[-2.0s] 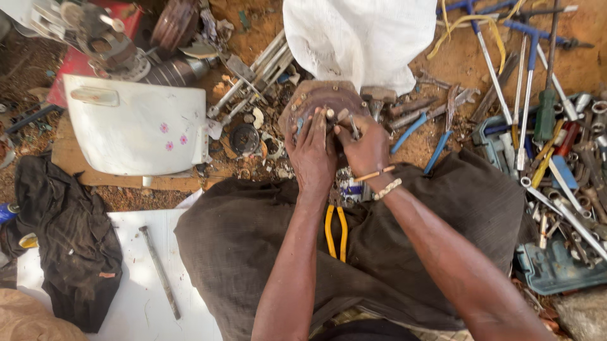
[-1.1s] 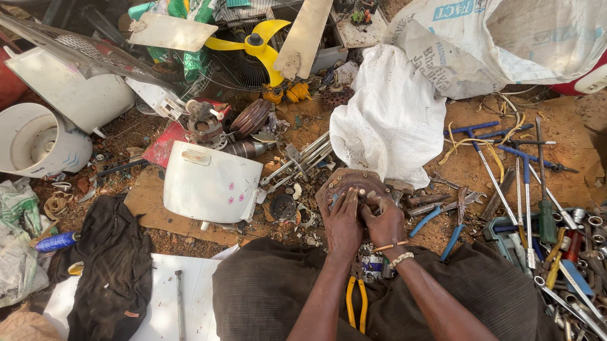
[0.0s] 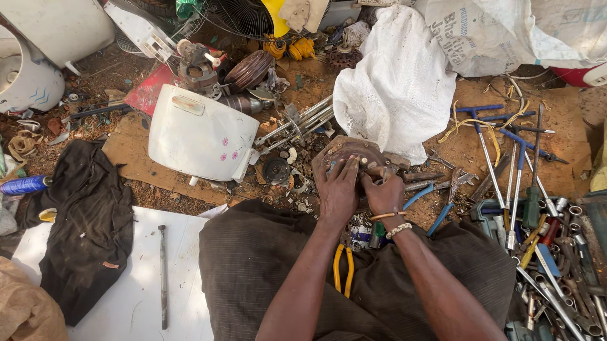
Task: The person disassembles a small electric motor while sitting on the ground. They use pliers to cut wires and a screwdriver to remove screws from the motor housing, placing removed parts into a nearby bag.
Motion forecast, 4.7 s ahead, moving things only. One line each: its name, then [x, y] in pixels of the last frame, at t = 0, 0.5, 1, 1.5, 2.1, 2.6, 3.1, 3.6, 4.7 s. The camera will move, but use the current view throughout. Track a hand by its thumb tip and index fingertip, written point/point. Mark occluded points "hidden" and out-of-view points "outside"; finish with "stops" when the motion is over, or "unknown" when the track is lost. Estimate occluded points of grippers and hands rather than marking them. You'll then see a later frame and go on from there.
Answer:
round brown motor housing: [357, 166] [354, 167] [354, 168] [352, 176] [336, 186] [357, 175] [356, 175] [354, 178] [355, 183]
green-handled screwdriver: [377, 232] [377, 232] [377, 232] [377, 232] [377, 232] [406, 245] [394, 245] [412, 246] [445, 189]
small wire bundle with connector: hidden hidden hidden [357, 165] [357, 165] [358, 170] [355, 170] [339, 184] [342, 177]
left hand: [352, 179]/[355, 157] [353, 179]/[357, 157] [355, 182]/[359, 157] [355, 199]/[354, 177] [329, 199]/[321, 183] [369, 175]/[345, 161] [355, 177]/[343, 159] [323, 160]/[319, 157] [342, 194]/[338, 188]
right hand: [363, 174]/[366, 172] [364, 173]/[365, 172] [364, 175]/[365, 174] [390, 171]/[393, 168] [349, 223]/[347, 218] [397, 243]/[394, 247] [382, 245]/[380, 246] [407, 230]/[402, 220] [412, 201]/[415, 203]

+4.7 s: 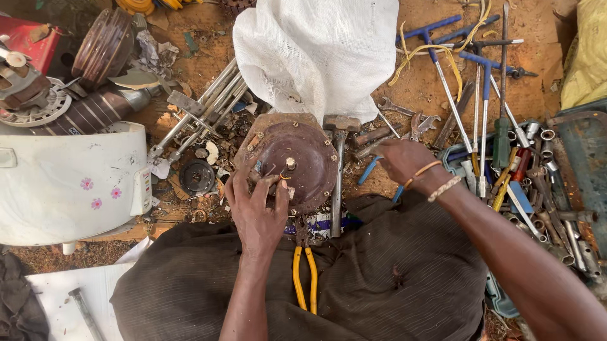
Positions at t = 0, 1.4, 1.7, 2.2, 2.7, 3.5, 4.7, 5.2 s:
green-handled screwdriver: [402, 142] [416, 133] stops
blue-handled snips: [408, 138] [463, 248] [359, 216] [347, 192] [342, 191] [401, 145] [423, 151] [399, 114]
small wire bundle with connector: [270, 176] [283, 173] [283, 171] [284, 175] [288, 177] [188, 193] hidden hidden
left hand: [282, 186]/[275, 180] [301, 175]/[292, 170] [306, 173]/[297, 168] [310, 177]/[302, 174] [312, 179]/[307, 176] [215, 185]/[224, 182] [85, 340]/[86, 340] [298, 168]/[303, 146]
right hand: [368, 163]/[372, 163] [396, 269]/[411, 200] [362, 260]/[357, 213] [370, 227]/[373, 192] [358, 213]/[369, 218] [398, 171]/[391, 157] [417, 127]/[413, 133] [388, 138]/[421, 114]

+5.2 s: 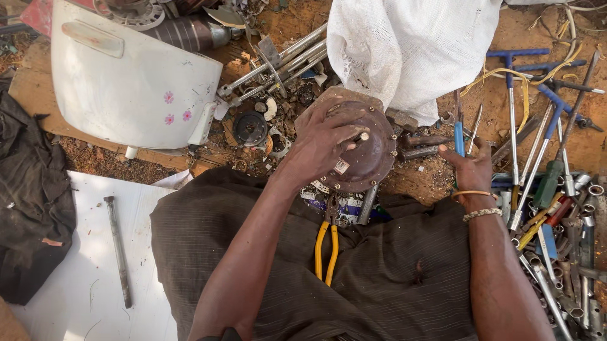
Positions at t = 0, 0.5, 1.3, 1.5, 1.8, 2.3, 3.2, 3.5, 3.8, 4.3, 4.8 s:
green-handled screwdriver: [472, 142] [472, 142] [472, 142] [472, 142] [472, 142] [467, 158] [443, 187] [409, 184] [404, 177] [396, 171] [395, 165]
blue-handled snips: [459, 128] [458, 139] [449, 139] stops
left hand: [351, 148]/[364, 129] [349, 152]/[351, 139] [297, 122]/[291, 127] [278, 112]/[281, 111] [254, 114]/[252, 94] [260, 112]/[258, 95] [367, 178]/[394, 172] [366, 173]/[382, 174] [364, 174]/[378, 173] [355, 147]/[366, 125] [356, 147]/[366, 126]
right hand: [437, 148]/[475, 136] [434, 158]/[488, 143] [393, 183]/[395, 177] [373, 213]/[378, 207] [443, 170]/[447, 170] [447, 182]/[467, 173] [464, 206]/[524, 188] [422, 200]/[455, 173] [427, 197]/[441, 175] [485, 184]/[445, 195] [478, 169]/[441, 189]

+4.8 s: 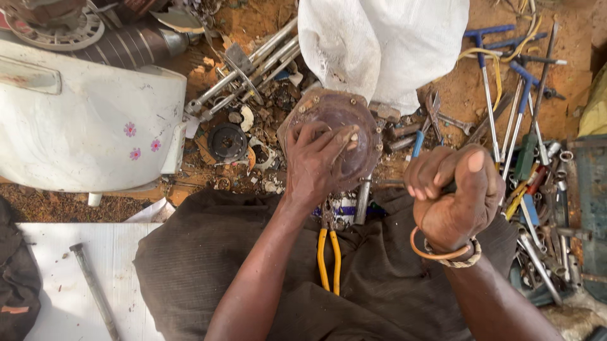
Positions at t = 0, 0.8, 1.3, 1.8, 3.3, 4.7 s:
green-handled screwdriver: [410, 185] [391, 184] [425, 178] [435, 188] [408, 174] [410, 170]
left hand: [343, 149]/[352, 126] [357, 155]/[348, 145] [357, 147]/[346, 137] [368, 147]/[352, 139] [373, 173]/[380, 161] [380, 179]/[381, 168]
right hand: [483, 169]/[444, 189] [475, 216]/[438, 227] [460, 198]/[462, 169] [446, 199]/[447, 191] [413, 184]/[441, 179] [437, 187]/[448, 168]

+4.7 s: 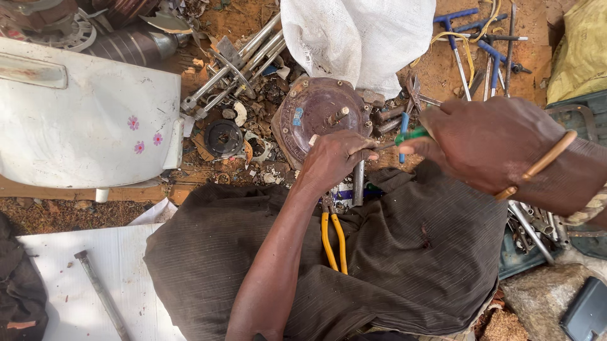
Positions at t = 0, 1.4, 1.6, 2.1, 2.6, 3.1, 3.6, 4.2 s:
green-handled screwdriver: [400, 140] [430, 161] [420, 157] [422, 166] [378, 159] [313, 163] [317, 160] [320, 163]
left hand: [373, 157]/[373, 148] [356, 155]/[348, 143] [355, 156]/[348, 145] [307, 121]/[304, 127] [274, 118]/[263, 126] [301, 162]/[294, 155] [305, 163]/[298, 155] [309, 163]/[307, 150]
right hand: [426, 154]/[434, 136] [414, 166]/[412, 151] [408, 163]/[405, 149] [411, 166]/[405, 156] [371, 156]/[363, 154] [314, 171]/[325, 163] [321, 172]/[321, 158] [320, 173]/[326, 156]

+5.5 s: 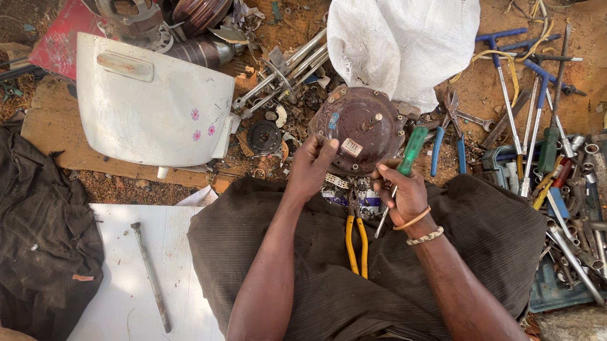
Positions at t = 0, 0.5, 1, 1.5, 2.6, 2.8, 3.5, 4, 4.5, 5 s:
green-handled screwdriver: [401, 175] [366, 162] [359, 167] [420, 131] [419, 140] [414, 144] [412, 131] [409, 140] [411, 139] [409, 143]
left hand: [334, 142]/[327, 153] [329, 152]/[335, 173] [329, 146]/[341, 170] [324, 138]/[319, 129] [338, 109]/[334, 104] [340, 113]/[332, 109] [340, 115]/[337, 110] [335, 114]/[326, 114] [330, 99]/[327, 107] [346, 107]/[342, 101]
right hand: [380, 168]/[378, 166] [350, 170]/[356, 171] [348, 175]/[347, 162] [402, 133]/[417, 145] [399, 146]/[410, 146] [400, 147]/[410, 141] [395, 133]/[402, 128] [398, 140]/[398, 131] [393, 141]/[401, 132] [395, 143]/[395, 128]

